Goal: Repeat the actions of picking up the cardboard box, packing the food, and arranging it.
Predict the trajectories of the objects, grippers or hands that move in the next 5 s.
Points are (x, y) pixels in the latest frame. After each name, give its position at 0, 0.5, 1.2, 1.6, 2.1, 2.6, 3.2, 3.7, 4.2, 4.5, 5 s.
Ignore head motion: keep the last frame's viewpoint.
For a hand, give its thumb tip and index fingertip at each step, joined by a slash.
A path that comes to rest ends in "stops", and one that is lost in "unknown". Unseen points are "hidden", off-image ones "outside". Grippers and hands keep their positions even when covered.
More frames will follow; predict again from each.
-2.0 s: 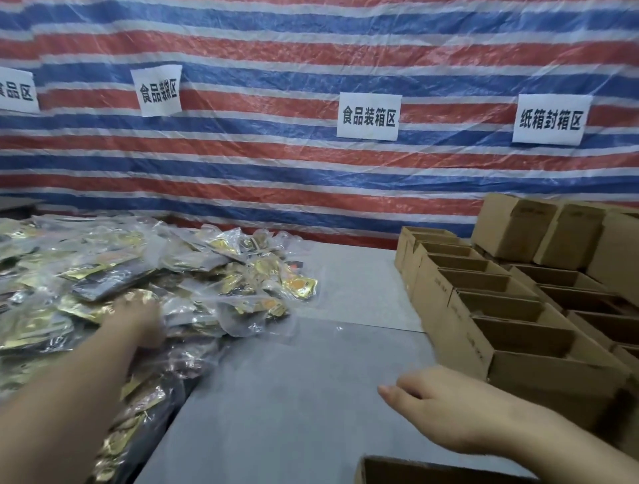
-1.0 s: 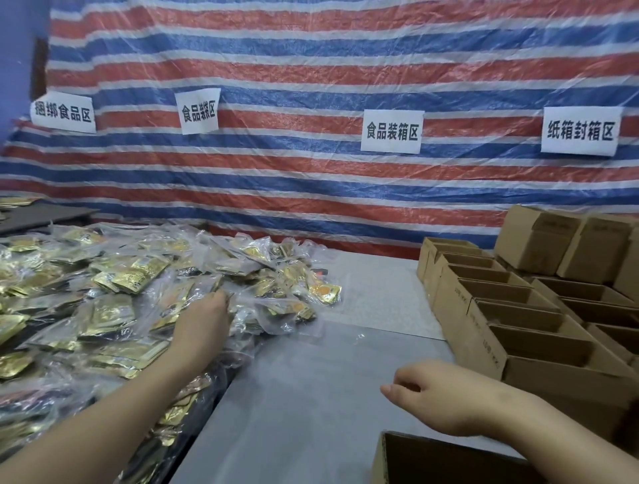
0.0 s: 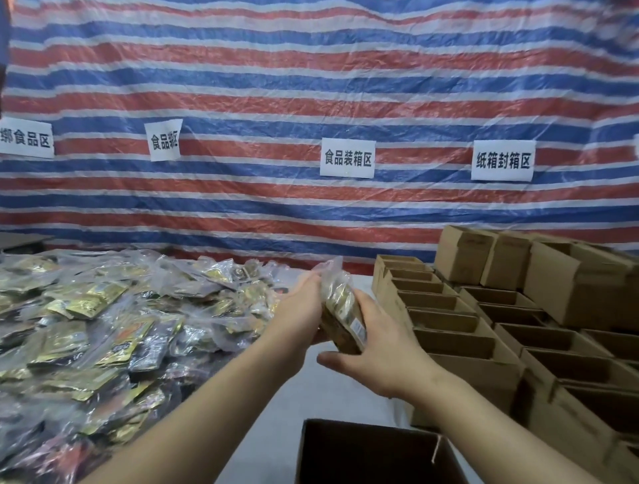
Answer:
open brown cardboard box: (377, 456) (377, 456) outside outside outside outside outside (473, 449) (462, 418) stops
clear bag of gold food packets: (339, 307) (420, 365) outside outside outside hidden hidden hidden hidden hidden hidden
left hand: (332, 260)/(343, 275) (333, 357)/(339, 350) (320, 425)/(324, 450) (318, 419)/(315, 448) (322, 417)/(323, 442) (337, 424)/(340, 455) (410, 400)/(408, 415) (440, 384)/(453, 405) (432, 361)/(433, 374) (432, 359)/(433, 373) (415, 351)/(398, 354)
right hand: (310, 353)/(337, 281) (389, 340)/(388, 325) outside outside outside (378, 464)/outside (560, 463)/(556, 464) (578, 424)/(556, 427) (548, 389)/(531, 396) (549, 385)/(536, 396) (539, 390)/(549, 417)

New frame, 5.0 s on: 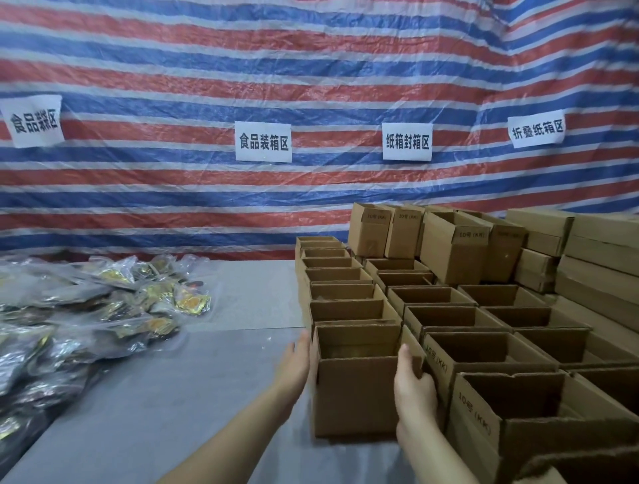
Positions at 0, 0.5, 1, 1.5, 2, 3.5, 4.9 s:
open brown cardboard box: (454, 247) (454, 247) (453, 250) (350, 205) (192, 420) outside (209, 470)
clear bag of gold and orange packets: outside outside outside outside outside outside (29, 358)
left hand: (303, 328)/(295, 333) (391, 266)/(375, 242) (410, 258)/(396, 247) (293, 136)/(282, 159) (120, 350)/(149, 335) (118, 403)/(132, 383) (20, 396)/outside
right hand: (409, 346)/(423, 368) (421, 247)/(437, 232) (440, 241)/(446, 239) (366, 183)/(371, 175) (236, 417)/(218, 409) (206, 427)/(225, 408) (197, 407)/(219, 424)

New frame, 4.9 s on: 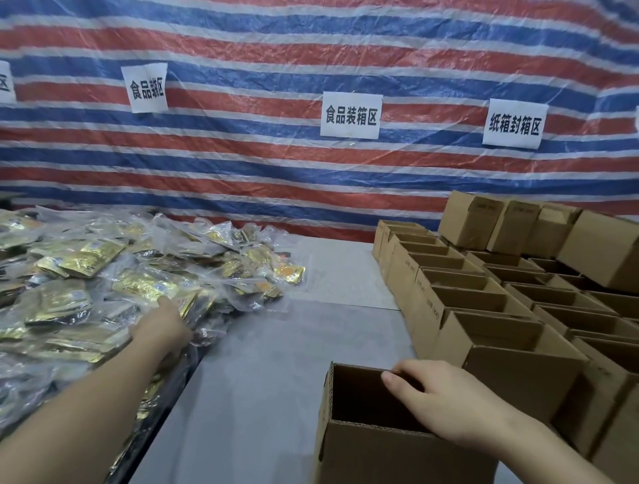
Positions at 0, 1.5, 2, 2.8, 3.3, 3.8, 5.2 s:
open brown cardboard box: (404, 431) (409, 444) (430, 461) (440, 482) (444, 470) outside outside
clear bag of gold and orange packets: (180, 301) (479, 305) (495, 362) hidden hidden hidden hidden
left hand: (179, 333)/(158, 301) (414, 303)/(383, 272) (347, 376)/(366, 389) (353, 382)/(374, 392) (362, 383)/(380, 392) (357, 381)/(380, 386) (220, 341)/(196, 319)
right hand: (381, 370)/(389, 389) (460, 269)/(432, 268) (444, 336)/(421, 308) (383, 469)/(362, 455) (380, 449)/(382, 465) (406, 474)/outside (390, 419)/(402, 410)

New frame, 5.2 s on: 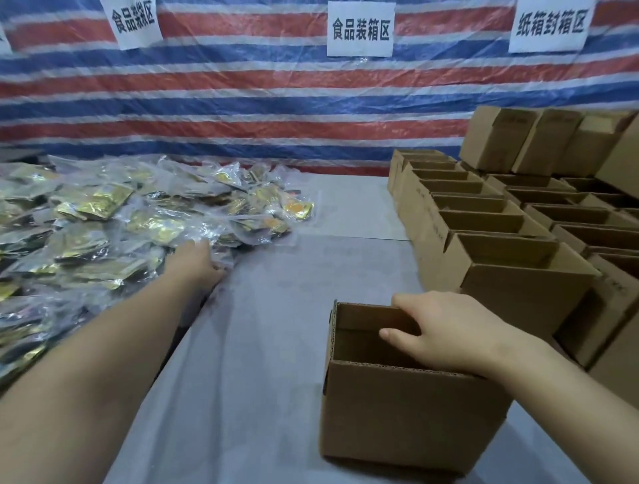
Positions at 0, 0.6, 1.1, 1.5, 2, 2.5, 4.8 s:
open brown cardboard box: (411, 387) (406, 355) (414, 370) (415, 372) (417, 370) (419, 367) hidden
clear bag of gold and silver packets: (175, 230) (172, 229) (196, 234) (210, 246) (268, 198) (420, 181) hidden
left hand: (226, 272)/(203, 253) (206, 250)/(198, 240) (232, 255)/(185, 238) (213, 266)/(198, 248) (282, 213)/(271, 196) (427, 148)/(428, 162) unknown
right hand: (376, 331)/(390, 324) (373, 334)/(397, 323) (375, 332)/(400, 327) (376, 333)/(397, 325) (373, 315)/(382, 307) (410, 123)/(366, 153) (376, 362)/(395, 384)

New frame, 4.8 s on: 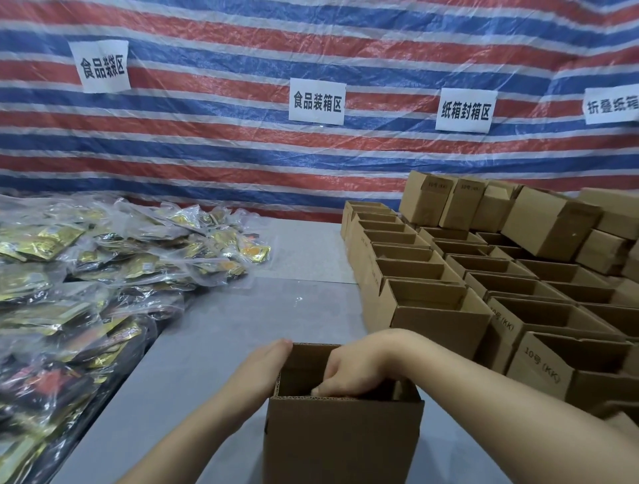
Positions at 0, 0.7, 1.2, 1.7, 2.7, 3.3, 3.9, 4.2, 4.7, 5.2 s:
open brown cardboard box: hidden (364, 419) (414, 408) (445, 368) (451, 351) stops
open brown cardboard box: (549, 224) (549, 224) (549, 224) (549, 224) (549, 224) (536, 226) (529, 209) (442, 197) (318, 265) (307, 400)
right hand: (309, 394)/(326, 414) (396, 375)/(392, 359) (469, 364)/(457, 369) (509, 335)/(498, 339) (496, 288)/(501, 276) (557, 207)/(571, 196) (547, 182)/(552, 181) (503, 171)/(512, 168) (373, 262)/(373, 251) (347, 421)/(345, 419)

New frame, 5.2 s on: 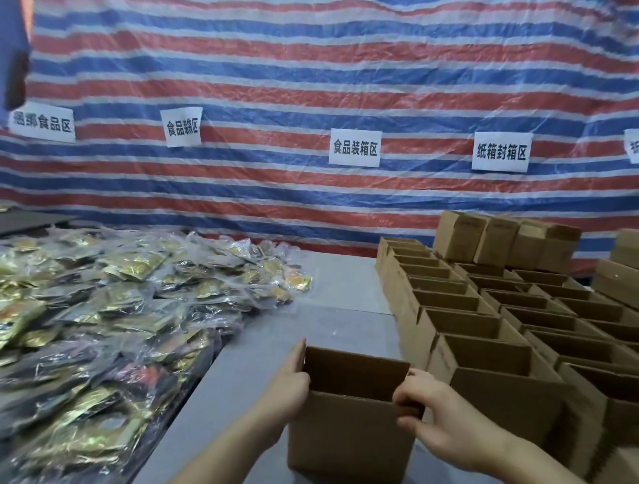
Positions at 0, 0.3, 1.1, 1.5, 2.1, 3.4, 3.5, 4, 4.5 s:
open brown cardboard box: (351, 414) (354, 416) (353, 395) (337, 381) (340, 380) (354, 377) stops
clear zip bag of gold packets: (150, 321) (150, 321) (150, 321) (150, 321) (167, 318) (372, 272) (374, 275) (377, 298) (335, 352)
left hand: (298, 384)/(303, 339) (296, 389)/(302, 340) (204, 309)/(194, 305) (173, 323)/(149, 314) (187, 339)/(146, 312) (367, 224)/(377, 238) (371, 226)/(373, 240) (317, 337)/(328, 333) (333, 352)/(333, 340)
right hand: (394, 423)/(392, 419) (360, 353)/(357, 335) (341, 361)/(348, 345) (335, 345)/(339, 352) (339, 349)/(346, 359) (363, 260)/(357, 253) (358, 279)/(356, 260) (366, 318)/(353, 308) (346, 377)/(348, 390)

